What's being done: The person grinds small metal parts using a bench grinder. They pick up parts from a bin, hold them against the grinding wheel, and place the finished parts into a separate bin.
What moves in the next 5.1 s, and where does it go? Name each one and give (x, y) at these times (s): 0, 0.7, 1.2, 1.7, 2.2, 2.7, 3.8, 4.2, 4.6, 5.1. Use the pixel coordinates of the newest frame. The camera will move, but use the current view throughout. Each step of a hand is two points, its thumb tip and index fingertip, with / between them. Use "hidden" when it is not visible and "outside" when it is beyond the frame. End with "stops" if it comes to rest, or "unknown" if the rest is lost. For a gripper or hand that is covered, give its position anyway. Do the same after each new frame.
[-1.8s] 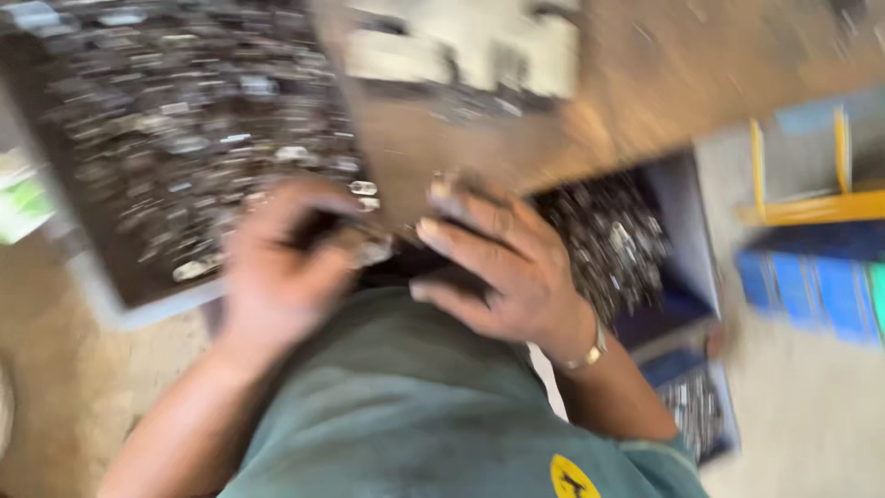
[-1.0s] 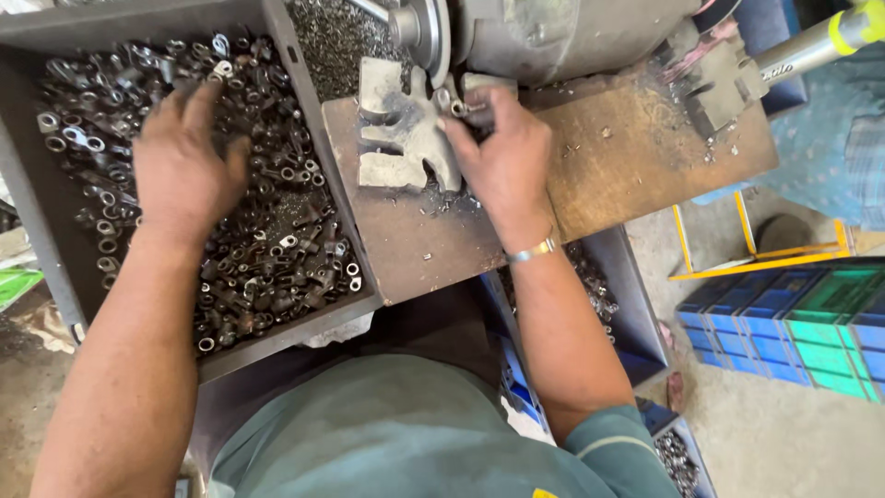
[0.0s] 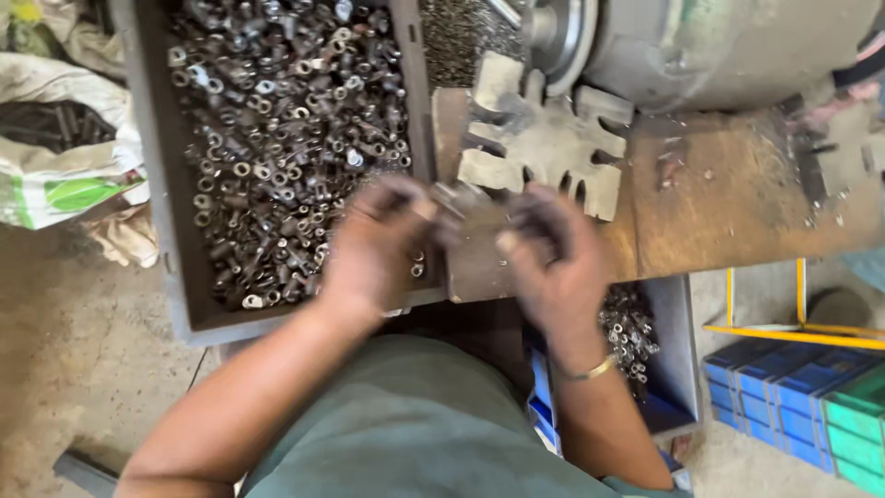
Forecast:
small metal rocker arm: (456, 208) (560, 138) (566, 107) (625, 130) (667, 151) (667, 151) hidden hidden hidden hidden
small metal rocker arm: hidden hidden hidden hidden (451, 226) (559, 109) hidden hidden hidden hidden
small metal rocker arm: hidden hidden hidden hidden hidden hidden (372, 225) (552, 153) (558, 106) (549, 106)
left hand: (428, 200)/(425, 198) (393, 272)/(386, 251) (400, 276)/(390, 254) (344, 206)/(319, 185) (440, 204)/(433, 220) (361, 251)/(348, 229) (383, 237)/(381, 221) (399, 223)/(382, 197) (358, 230)/(359, 219) (375, 225)/(375, 206)
right hand: (515, 227)/(542, 194) (544, 144)/(582, 129) (558, 118)/(604, 110) (615, 152)/(652, 134) (440, 245)/(465, 217) (542, 120)/(582, 113) (550, 178)/(590, 158) (534, 161)/(574, 137) (543, 118)/(585, 105) (537, 118)/(576, 103)

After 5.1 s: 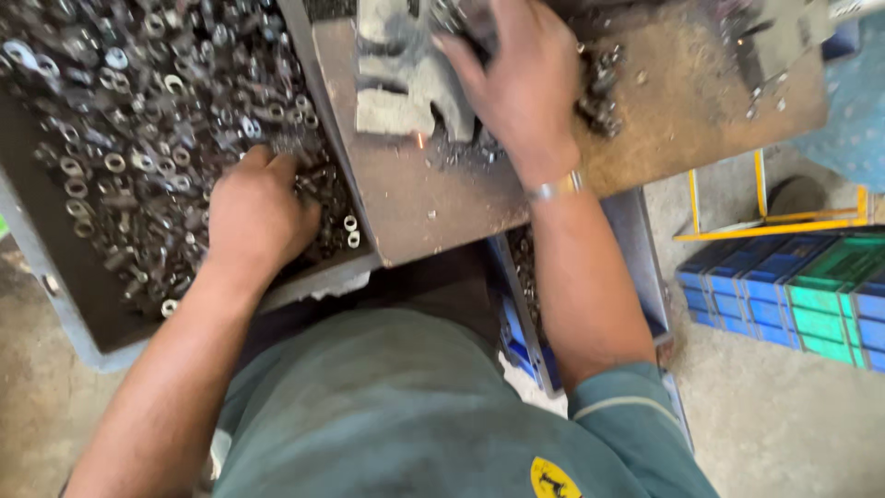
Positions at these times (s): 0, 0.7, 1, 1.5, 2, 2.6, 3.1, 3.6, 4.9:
small metal rocker arm: hidden (466, 64) (467, 23) (464, 5) (552, 63) hidden hidden hidden hidden
small metal rocker arm: hidden hidden hidden hidden (380, 186) (468, 22) (473, 6) hidden hidden
small metal rocker arm: hidden hidden hidden hidden hidden hidden hidden (395, 251) (466, 14)
left hand: (300, 195)/(295, 173) (336, 175)/(311, 156) (336, 212)/(316, 181) (340, 214)/(327, 188) (364, 170)/(363, 161) (327, 212)/(306, 179) (325, 213)/(312, 193) (365, 245)/(369, 228) (227, 222)/(214, 193)
right hand: (446, 37)/(485, 10) (448, 77)/(484, 49) (456, 38)/(495, 25) (444, 26)/(487, 5) (392, 217)/(420, 161) (454, 35)/(492, 23) (450, 28)/(493, 13) (411, 266)/(425, 208) (452, 27)/(497, 7)

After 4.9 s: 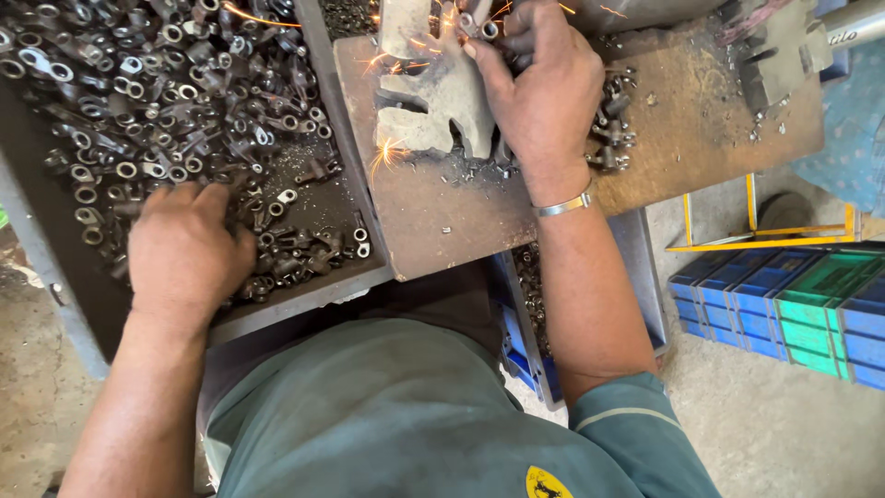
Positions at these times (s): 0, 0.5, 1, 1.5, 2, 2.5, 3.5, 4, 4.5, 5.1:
small metal rocker arm: hidden (386, 256) (493, 61) (491, 33) (561, 62) hidden hidden hidden hidden hidden
small metal rocker arm: hidden hidden hidden hidden hidden (407, 179) (487, 30) hidden hidden hidden
small metal rocker arm: hidden hidden hidden hidden hidden hidden hidden (365, 236) (496, 93) (490, 31)
left hand: (236, 226)/(225, 196) (360, 257)/(364, 222) (228, 208)/(203, 209) (199, 230)/(184, 224) (208, 230)/(197, 210) (361, 207)/(351, 180) (290, 219)/(282, 206) (391, 234)/(372, 221) (253, 264)/(266, 220) (218, 284)/(233, 244)
right hand: (470, 41)/(516, 24) (433, 257)/(450, 207) (480, 72)/(519, 55) (477, 47)/(526, 27) (543, 71)/(585, 51) (408, 188)/(434, 156) (462, 47)/(499, 32) (430, 267)/(455, 212) (479, 109)/(517, 72) (478, 49)/(524, 26)

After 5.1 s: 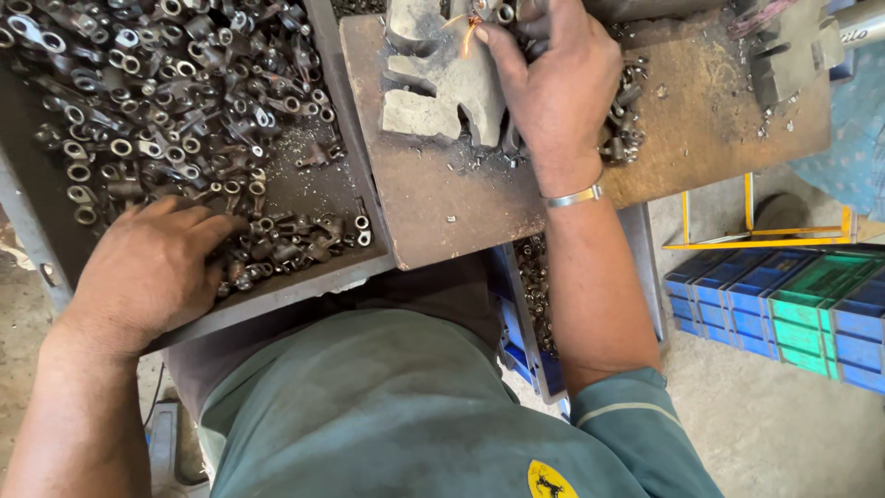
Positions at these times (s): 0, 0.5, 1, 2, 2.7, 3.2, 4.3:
small metal rocker arm: (502, 14) (574, 49) hidden hidden hidden hidden hidden
small metal rocker arm: hidden (199, 213) (460, 156) (500, 8) hidden hidden hidden
small metal rocker arm: hidden hidden hidden hidden (371, 209) (501, 31) (493, 31)
left hand: (214, 268)/(231, 229) (217, 217)/(199, 177) (360, 241)/(359, 197) (264, 242)/(245, 213) (354, 188)/(360, 191) (303, 244)/(266, 232) (289, 260)/(277, 211)
right hand: (489, 33)/(537, 9) (545, 58)/(586, 47) (464, 165)/(485, 147) (484, 28)/(522, 3) (375, 234)/(395, 195) (489, 46)/(525, 31) (476, 43)/(511, 26)

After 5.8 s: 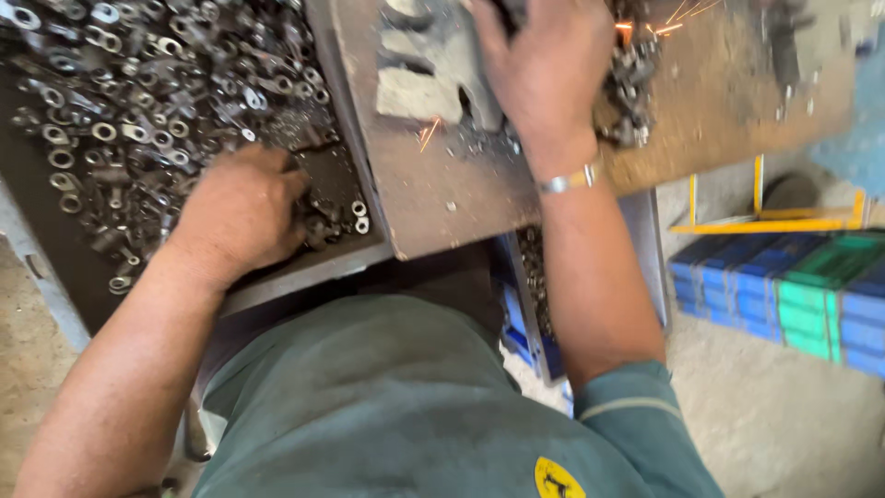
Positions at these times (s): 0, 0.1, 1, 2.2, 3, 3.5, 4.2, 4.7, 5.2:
small metal rocker arm: hidden hidden hidden (312, 183) (505, 19) outside hidden hidden hidden
small metal rocker arm: hidden hidden hidden hidden hidden hidden (359, 171) (391, 207) (505, 13)
left hand: (297, 225)/(293, 193) (299, 219)/(294, 182) (278, 217)/(254, 194) (303, 174)/(300, 156) (315, 237)/(298, 218) (316, 244)/(300, 218) (359, 171)/(364, 153) (376, 177)/(371, 118) (171, 178)/(128, 165)

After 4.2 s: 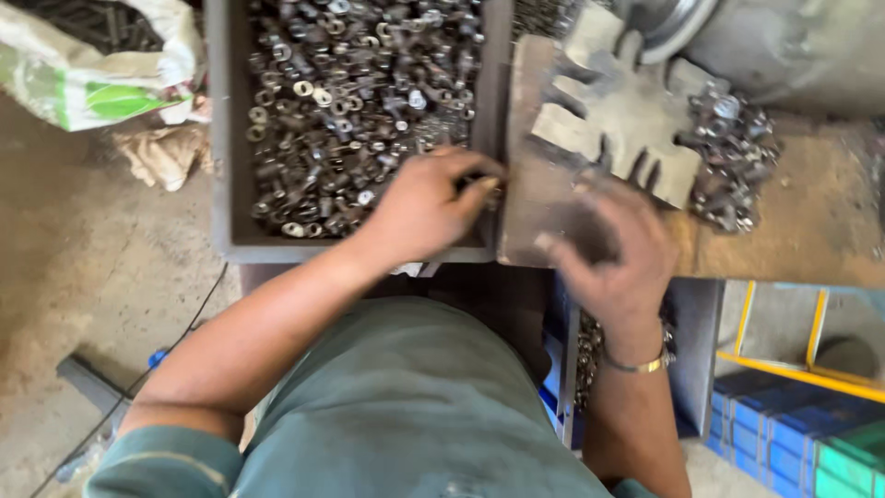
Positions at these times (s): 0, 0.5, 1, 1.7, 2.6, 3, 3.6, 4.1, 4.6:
small metal rocker arm: (484, 187) (511, 223) (653, 97) (657, 63) hidden hidden hidden hidden hidden
small metal rocker arm: hidden hidden hidden hidden (616, 151) (668, 87) (662, 75) (651, 99) hidden
left hand: (485, 187)/(492, 174) (510, 193)/(522, 145) (321, 147)/(295, 127) (302, 140)/(281, 129) (445, 210)/(441, 174) (307, 210)/(279, 199) (278, 220)/(280, 196) (320, 215)/(314, 177) (498, 247)/(515, 209)
right hand: (563, 225)/(596, 195) (510, 238)/(533, 214) (632, 105)/(677, 93) (636, 76)/(685, 67) (598, 168)/(635, 150) (647, 98)/(688, 91) (645, 87)/(696, 79) (648, 114)/(678, 116) (509, 269)/(539, 228)

